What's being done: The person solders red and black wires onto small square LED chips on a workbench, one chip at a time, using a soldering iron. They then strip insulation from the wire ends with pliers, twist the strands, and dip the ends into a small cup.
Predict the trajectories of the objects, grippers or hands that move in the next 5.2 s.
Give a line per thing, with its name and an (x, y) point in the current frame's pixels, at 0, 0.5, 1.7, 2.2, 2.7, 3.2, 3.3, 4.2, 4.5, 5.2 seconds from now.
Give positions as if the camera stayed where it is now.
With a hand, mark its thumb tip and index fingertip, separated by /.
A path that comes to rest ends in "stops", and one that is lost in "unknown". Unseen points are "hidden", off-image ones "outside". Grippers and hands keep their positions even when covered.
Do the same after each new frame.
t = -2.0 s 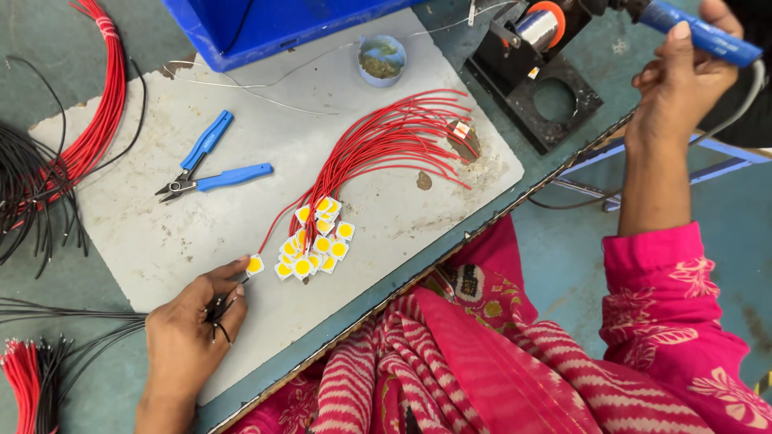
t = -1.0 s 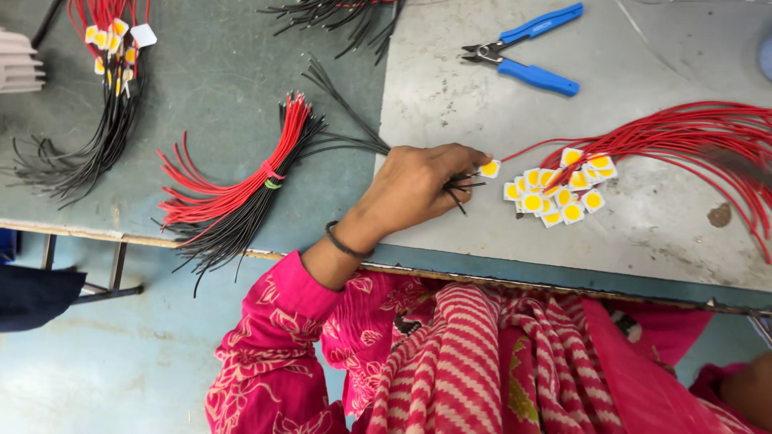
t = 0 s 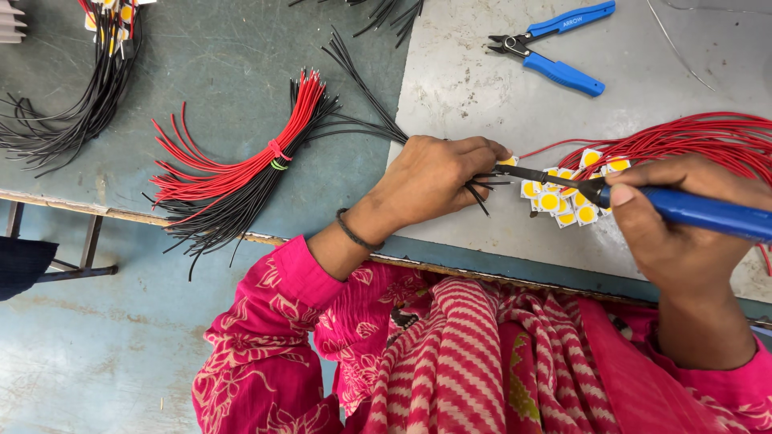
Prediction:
blue soldering iron: (645, 199) (661, 210) outside outside outside outside outside outside outside (541, 148)
small bunch of black wires: (398, 135) (398, 135) (393, 133) (386, 133) (386, 140) (383, 141) (382, 141) (381, 136) (363, 139) (394, 167)
square yellow LED chip: (508, 160) (506, 164) (503, 164) (496, 163) (491, 169) (489, 170) (489, 170) (501, 127) (511, 124) (513, 126)
left hand: (483, 186)/(496, 163) (482, 183)/(501, 158) (478, 178)/(492, 160) (469, 180)/(481, 164) (467, 193)/(467, 177) (460, 191)/(455, 183) (458, 190)/(453, 183) (462, 145)/(465, 135) (456, 132)/(461, 121) (478, 205)/(481, 194)
right hand: (617, 179)/(627, 179) (633, 186)/(640, 188) outside outside outside outside outside outside outside (527, 194)/(525, 157)

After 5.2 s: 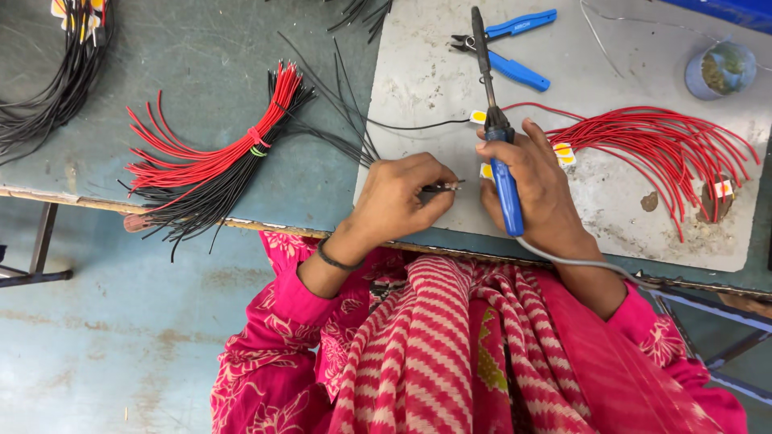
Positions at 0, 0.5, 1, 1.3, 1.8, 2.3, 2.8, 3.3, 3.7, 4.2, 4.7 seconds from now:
blue soldering iron: (499, 139) (488, 153) (498, 164) (501, 166) (651, 203) (594, 210) (582, 206) (580, 212) (582, 212) (615, 183) (549, 138)
square yellow LED chip: (487, 171) (460, 175) (462, 175) (462, 179) (462, 178) (462, 176) (463, 177) (464, 176) (467, 176) (472, 172) (466, 175)
left hand: (446, 191)/(448, 181) (438, 198)/(438, 186) (443, 205)/(450, 176) (440, 206)/(448, 175) (442, 196)/(455, 174) (441, 195)/(452, 174) (442, 199)/(451, 176) (444, 202)/(451, 176) (447, 204)/(451, 179) (456, 196)/(459, 172) (447, 203)/(451, 178)
right hand: (489, 181)/(486, 145) (476, 187)/(473, 155) (486, 193)/(484, 174) (490, 196)/(491, 176) (655, 226)/(672, 189) (583, 201)/(587, 196) (558, 197)/(561, 195) (558, 203)/(561, 196) (558, 199)/(563, 194) (620, 179)/(617, 174) (515, 174)/(539, 138)

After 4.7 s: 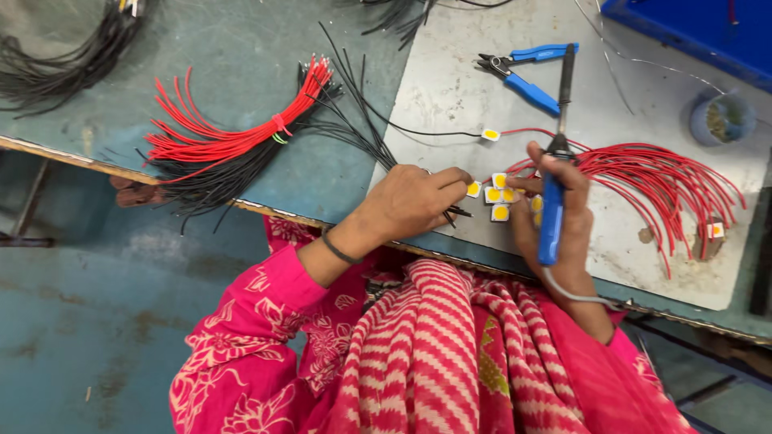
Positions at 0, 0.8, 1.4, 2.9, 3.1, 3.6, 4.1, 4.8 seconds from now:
blue soldering iron: (557, 163) (509, 161) (517, 171) (640, 221) (622, 252) (576, 241) (574, 250) (575, 242)
small bunch of black wires: (386, 159) (372, 144) (382, 158) (377, 165) (377, 165) (379, 165) stops
square yellow LED chip: (473, 188) (470, 139) (459, 159) stops
square yellow LED chip: (499, 212) (472, 181) (472, 193) (463, 199) (464, 198) (467, 196) stops
left hand: (451, 214)/(458, 190) (445, 155)/(444, 144) (447, 201)/(454, 184) (441, 227)/(453, 197) (441, 225)/(450, 198) (444, 221)/(454, 194) (447, 219)/(454, 193) (452, 217)/(457, 194)
right hand: (520, 193)/(548, 161) (476, 197)/(498, 164) (474, 201)/(506, 172) (641, 252)/(654, 219) (647, 249)/(636, 241) (557, 225)/(560, 224) (550, 232)/(558, 228) (553, 224)/(559, 224)

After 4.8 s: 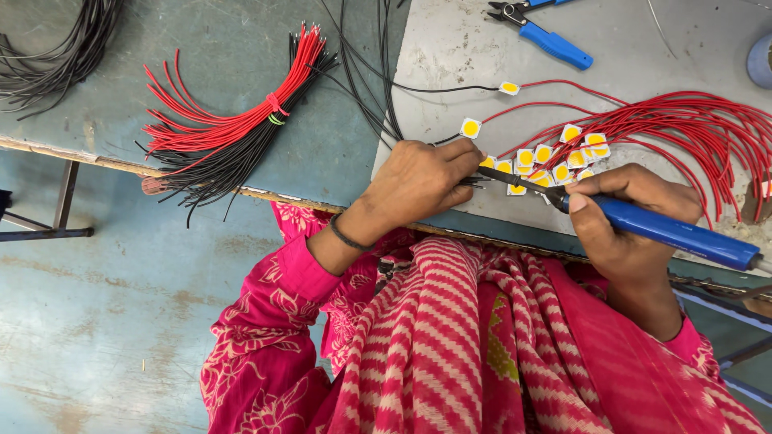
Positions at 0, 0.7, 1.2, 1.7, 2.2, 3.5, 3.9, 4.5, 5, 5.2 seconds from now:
blue soldering iron: (603, 210) (602, 211) (618, 209) (617, 208) (615, 206) (537, 130) (535, 137) (528, 144) (674, 167) (715, 196)
small bunch of black wires: (393, 136) (394, 135) (394, 135) (392, 135) (393, 135) (376, 132) (381, 147) (384, 148) (389, 151) (391, 152)
square yellow LED chip: (486, 163) (487, 162) (486, 163) (487, 161) (488, 163) (488, 126) stops
left hand: (468, 188)/(471, 163) (466, 186)/(473, 164) (465, 185)/(474, 162) (467, 186)/(475, 162) (468, 187)/(475, 163) (452, 155)/(459, 137) (454, 183)/(455, 170) (456, 199)/(457, 181) (460, 196)/(465, 177) (461, 197)/(465, 181)
right hand: (578, 191)/(585, 191) (572, 192)/(581, 188) (596, 192)/(601, 187) (591, 192)/(596, 186) (592, 192)/(596, 187) (493, 171)/(518, 140) (493, 176)/(518, 144) (487, 184)/(510, 152) (646, 211)/(683, 167) (752, 235)/(741, 187)

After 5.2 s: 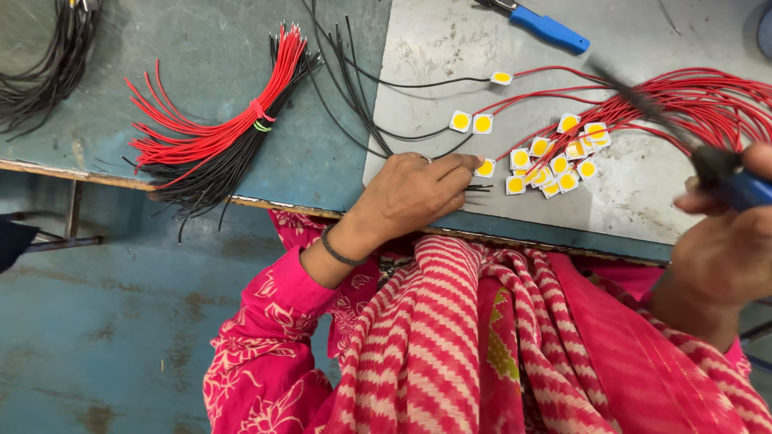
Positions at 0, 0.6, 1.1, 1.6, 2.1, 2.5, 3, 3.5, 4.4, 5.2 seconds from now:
blue soldering iron: (726, 177) (622, 197) (609, 203) (616, 202) (634, 198) (663, 137) (566, 126) (526, 148) (529, 154) (676, 236)
small bunch of black wires: (385, 149) (388, 149) (389, 150) (387, 149) (387, 150) (390, 149) (368, 138) (384, 154) (386, 166) (391, 169)
square yellow LED chip: (485, 168) (487, 165) (486, 165) (485, 167) (485, 168) (487, 168) (480, 116) (477, 145) stops
square yellow LED chip: (515, 184) (515, 184) (515, 184) (515, 184) (515, 184) (515, 184) (512, 196) (485, 180) (481, 186) (489, 189)
left hand: (460, 191)/(463, 175) (462, 191)/(468, 172) (464, 191)/(466, 174) (465, 192)/(465, 176) (464, 194)/(467, 177) (467, 191)/(469, 174) (454, 144)/(451, 126) (458, 180)/(461, 166) (456, 215)/(454, 197) (464, 214)/(465, 197)
right hand: (766, 218)/(754, 166) (601, 179)/(612, 182) (572, 189)/(591, 186) (585, 184)/(601, 183) (610, 183)/(622, 183) (641, 171)/(649, 142) (518, 182)/(544, 149) (494, 192)/(512, 170) (488, 197)/(513, 169) (694, 239)/(696, 223)

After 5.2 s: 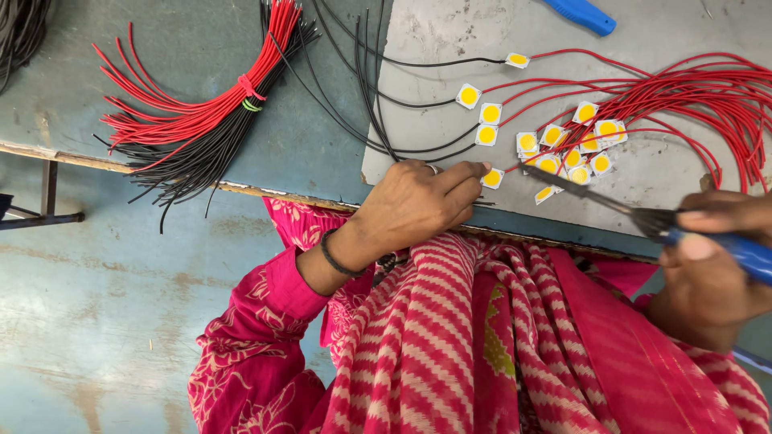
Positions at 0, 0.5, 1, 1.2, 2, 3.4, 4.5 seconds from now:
blue soldering iron: (682, 233) (620, 230) (596, 242) (614, 249) (616, 248) (555, 115) (532, 150)
small bunch of black wires: (391, 154) (386, 157) (378, 157) (379, 158) (381, 159) (356, 129) (371, 152)
square yellow LED chip: (492, 178) (488, 179) (478, 182) (476, 183) (478, 183) (463, 94) (471, 105)
square yellow LED chip: hidden hidden hidden hidden hidden (509, 145) (483, 173)
left hand: (465, 203)/(467, 186) (461, 207)/(459, 191) (454, 209)/(452, 196) (453, 210)/(452, 196) (455, 210)/(451, 197) (435, 133)/(434, 121) (447, 187)/(448, 178)
right hand: (700, 236)/(703, 220) (600, 220)/(609, 214) (564, 231)/(570, 219) (585, 243)/(592, 227) (584, 245)/(594, 228) (512, 156)/(536, 132) (493, 180)/(511, 169)

